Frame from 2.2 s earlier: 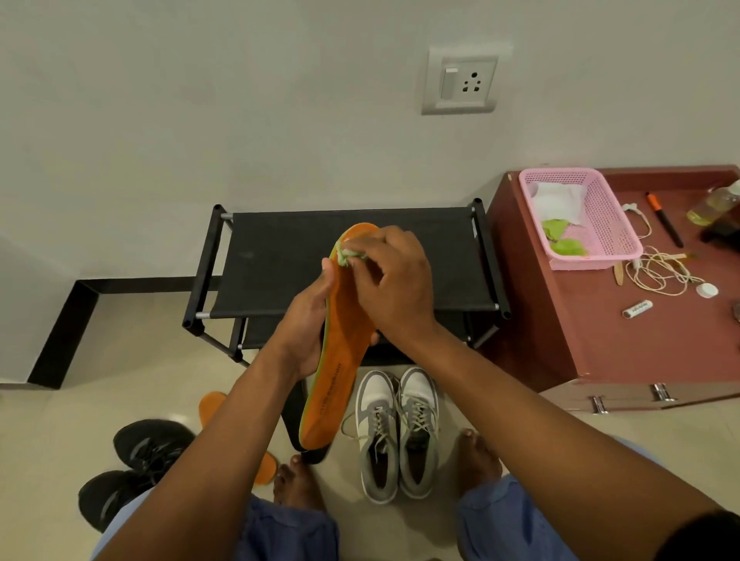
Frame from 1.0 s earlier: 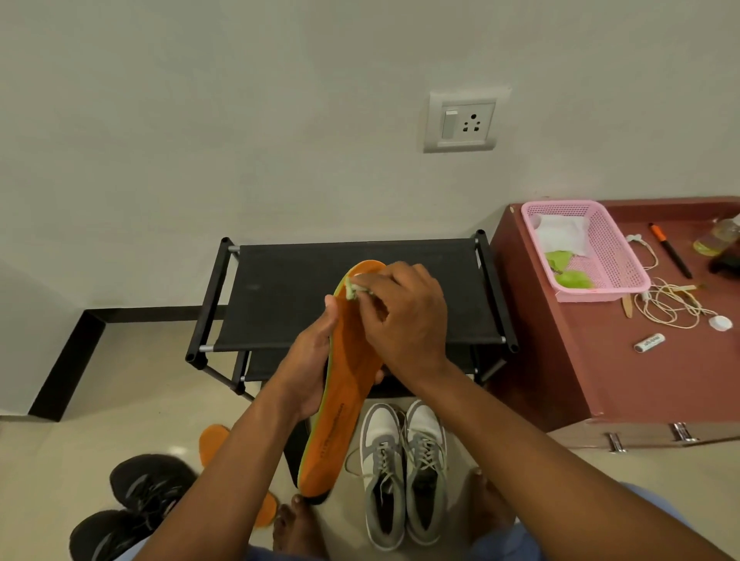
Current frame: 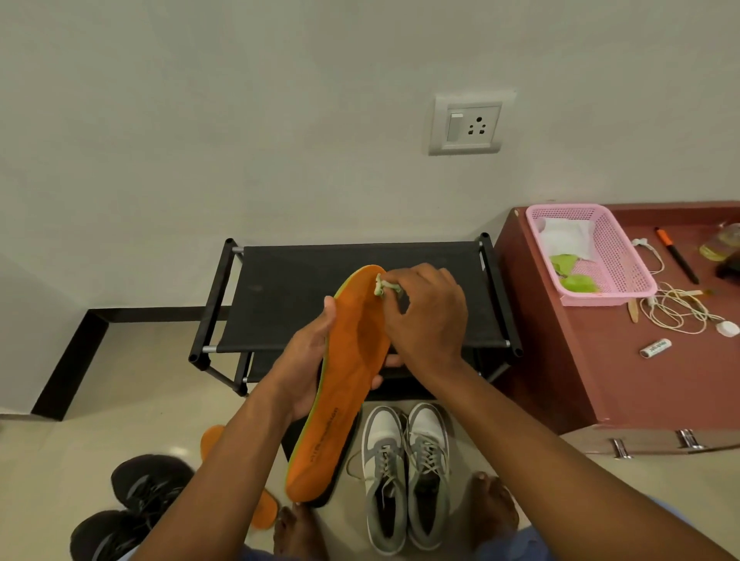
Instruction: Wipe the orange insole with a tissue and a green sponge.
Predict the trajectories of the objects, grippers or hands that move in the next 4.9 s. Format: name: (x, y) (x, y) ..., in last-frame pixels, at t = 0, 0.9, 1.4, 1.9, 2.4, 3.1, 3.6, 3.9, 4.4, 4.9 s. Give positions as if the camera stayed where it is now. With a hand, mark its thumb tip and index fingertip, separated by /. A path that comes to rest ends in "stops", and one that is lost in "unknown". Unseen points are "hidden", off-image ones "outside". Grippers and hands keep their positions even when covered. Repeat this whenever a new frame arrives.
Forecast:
orange insole: (345, 382) (343, 381) (329, 367) (342, 376) (350, 376) (320, 366) (340, 373) (334, 373) (336, 370) (342, 372)
white tissue wad with green sponge: (385, 286) (363, 295) (328, 329) (344, 307) (356, 301) (315, 332) (341, 308) stops
left hand: (333, 298)/(377, 315) (323, 296)/(368, 307) (297, 291)/(349, 303) (314, 293)/(362, 305) (322, 295)/(374, 305) (285, 286)/(338, 299) (304, 291)/(351, 300) (295, 293)/(344, 301) (295, 292)/(346, 302) (307, 295)/(355, 303)
right hand: (391, 286)/(390, 279) (369, 294)/(371, 288) (330, 324)/(331, 323) (349, 307)/(347, 303) (358, 298)/(361, 297) (312, 341)/(313, 313) (344, 298)/(354, 293) (346, 318)/(342, 304) (332, 320)/(338, 304) (343, 310)/(349, 315)

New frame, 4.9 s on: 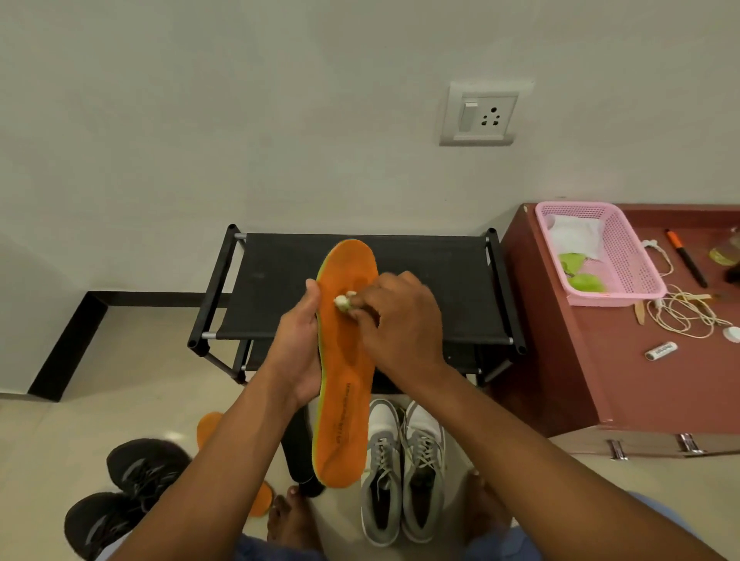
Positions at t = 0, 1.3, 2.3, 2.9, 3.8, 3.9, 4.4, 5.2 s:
orange insole: (345, 363) (348, 371) (301, 325) (326, 343) (349, 316) (338, 315) (367, 335) (340, 299)
white tissue wad with green sponge: (346, 302) (387, 265) (306, 345) (329, 319) (354, 294) (343, 303) (369, 276) (333, 314)
left hand: (312, 283)/(361, 294) (334, 285)/(370, 306) (244, 273)/(299, 267) (273, 274)/(334, 280) (311, 285)/(362, 284) (304, 285)/(353, 285) (350, 288)/(393, 301) (305, 278)/(352, 287)
right hand: (348, 300)/(354, 305) (393, 267)/(395, 259) (308, 348)/(314, 337) (329, 322)/(336, 311) (352, 295)/(358, 287) (340, 307)/(345, 297) (374, 277)/(379, 276) (336, 311)/(342, 309)

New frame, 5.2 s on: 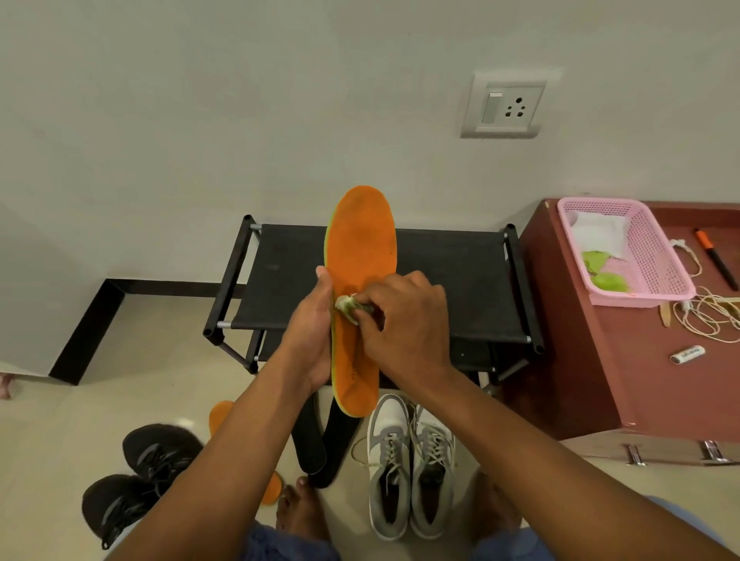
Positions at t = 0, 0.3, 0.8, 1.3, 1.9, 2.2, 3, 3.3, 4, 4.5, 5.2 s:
orange insole: (356, 291) (364, 308) (334, 291) (364, 287) (338, 286) (365, 293) (356, 282) (385, 301) (365, 297) (349, 286) (353, 286)
white tissue wad with green sponge: (349, 307) (378, 284) (328, 331) (358, 293) (340, 315) (381, 281) (361, 297) (405, 261) (366, 280) (361, 295) (353, 306)
left hand: (322, 269)/(368, 280) (332, 270)/(373, 275) (292, 265)/(340, 275) (332, 269)/(383, 276) (298, 262)/(344, 269) (335, 269)/(367, 271) (324, 265)/(365, 274) (354, 273)/(389, 275) (341, 268)/(380, 274) (320, 265)/(351, 269) (324, 265)/(363, 276)
right hand: (353, 304)/(358, 302) (383, 285)/(389, 280) (328, 333)/(334, 321) (364, 291)/(372, 290) (339, 316)/(350, 313) (391, 279)/(395, 281) (363, 295)/(372, 299) (410, 263)/(414, 260) (369, 278)/(379, 280) (364, 296)/(372, 292) (352, 305)/(360, 303)

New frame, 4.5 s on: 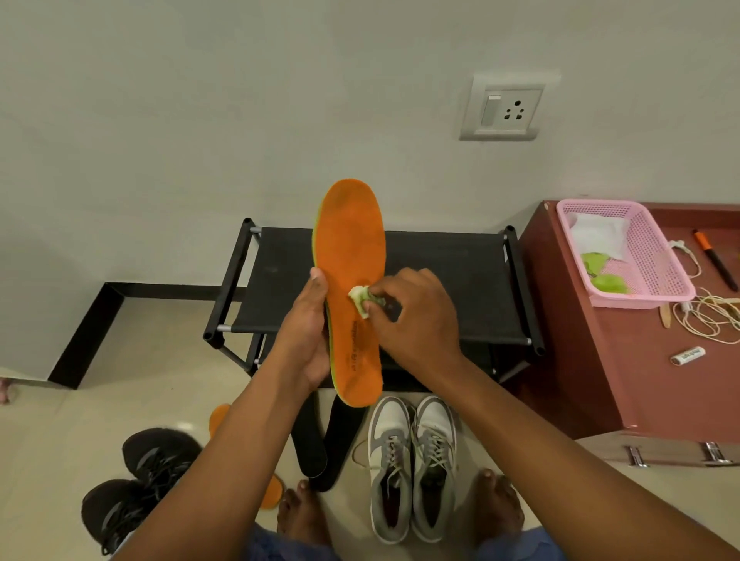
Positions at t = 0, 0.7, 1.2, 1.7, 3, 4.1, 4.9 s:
orange insole: (349, 289) (353, 290) (327, 280) (329, 256) (298, 255) (309, 256) (309, 254)
white tissue wad with green sponge: (362, 298) (354, 309) (339, 318) (341, 314) (321, 337) (344, 308) (331, 330)
left hand: (320, 268)/(351, 272) (324, 269)/(363, 279) (294, 267)/(335, 271) (304, 271)/(350, 267) (282, 268)/(320, 257) (292, 271)/(335, 264) (288, 271)/(335, 265)
right hand: (365, 300)/(372, 295) (353, 308)/(360, 307) (338, 320)/(342, 312) (337, 317)/(343, 307) (326, 339)/(325, 325) (343, 308)/(345, 301) (331, 326)/(333, 313)

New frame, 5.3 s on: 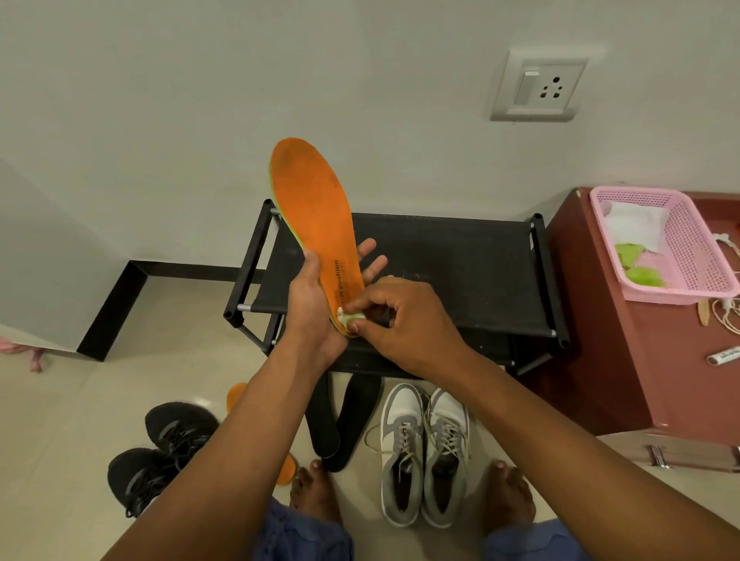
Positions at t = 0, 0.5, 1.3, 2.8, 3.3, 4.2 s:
orange insole: (327, 236) (384, 237) (365, 241) (376, 239) (348, 235) (364, 241)
white tissue wad with green sponge: (350, 319) (390, 283) (370, 290) (377, 283) (347, 317) (363, 303)
left hand: (306, 250)/(350, 244) (360, 258)/(407, 264) (343, 254)/(389, 265) (350, 256)/(396, 264) (324, 255)/(371, 252) (341, 257)/(397, 259)
right hand: (347, 322)/(345, 306) (394, 280)/(398, 283) (368, 294)/(372, 284) (377, 286)/(378, 277) (351, 320)/(349, 312) (367, 301)/(366, 302)

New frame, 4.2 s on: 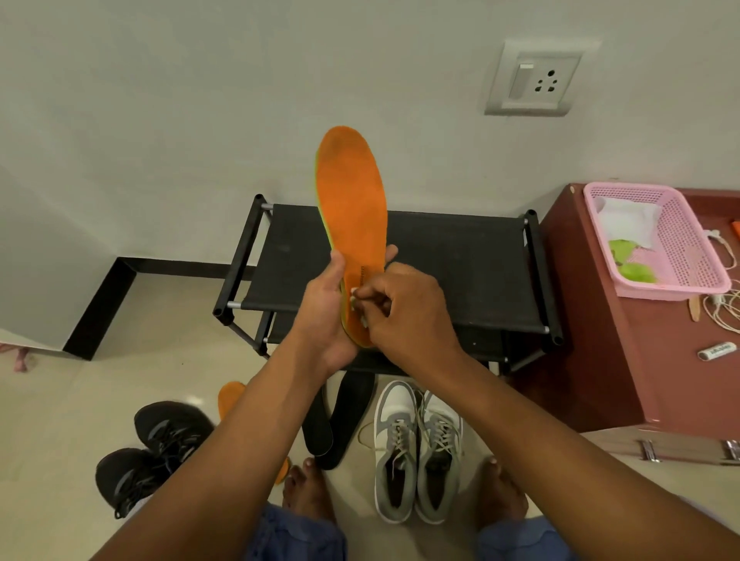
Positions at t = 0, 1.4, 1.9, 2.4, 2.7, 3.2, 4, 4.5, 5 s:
orange insole: (356, 236) (349, 241) (386, 252) (402, 280) (357, 290) (369, 296) (357, 296) (384, 310) (355, 289)
white tissue wad with green sponge: (355, 300) (341, 312) (379, 272) (413, 254) (351, 296) (373, 279) (339, 314) (378, 264) (340, 318)
left hand: (332, 253)/(390, 255) (323, 253)/(377, 262) (366, 265)/(407, 269) (388, 266)/(419, 260) (328, 244)/(387, 258) (340, 244)/(400, 258) (323, 241)/(375, 256) (358, 248)/(409, 258) (316, 241)/(371, 257)
right hand: (359, 298)/(358, 298) (346, 315)/(342, 305) (380, 275)/(381, 274) (414, 247)/(418, 241) (352, 295)/(352, 289) (372, 277)/(375, 276) (340, 307)/(337, 299) (382, 260)/(380, 249) (342, 310)/(333, 302)

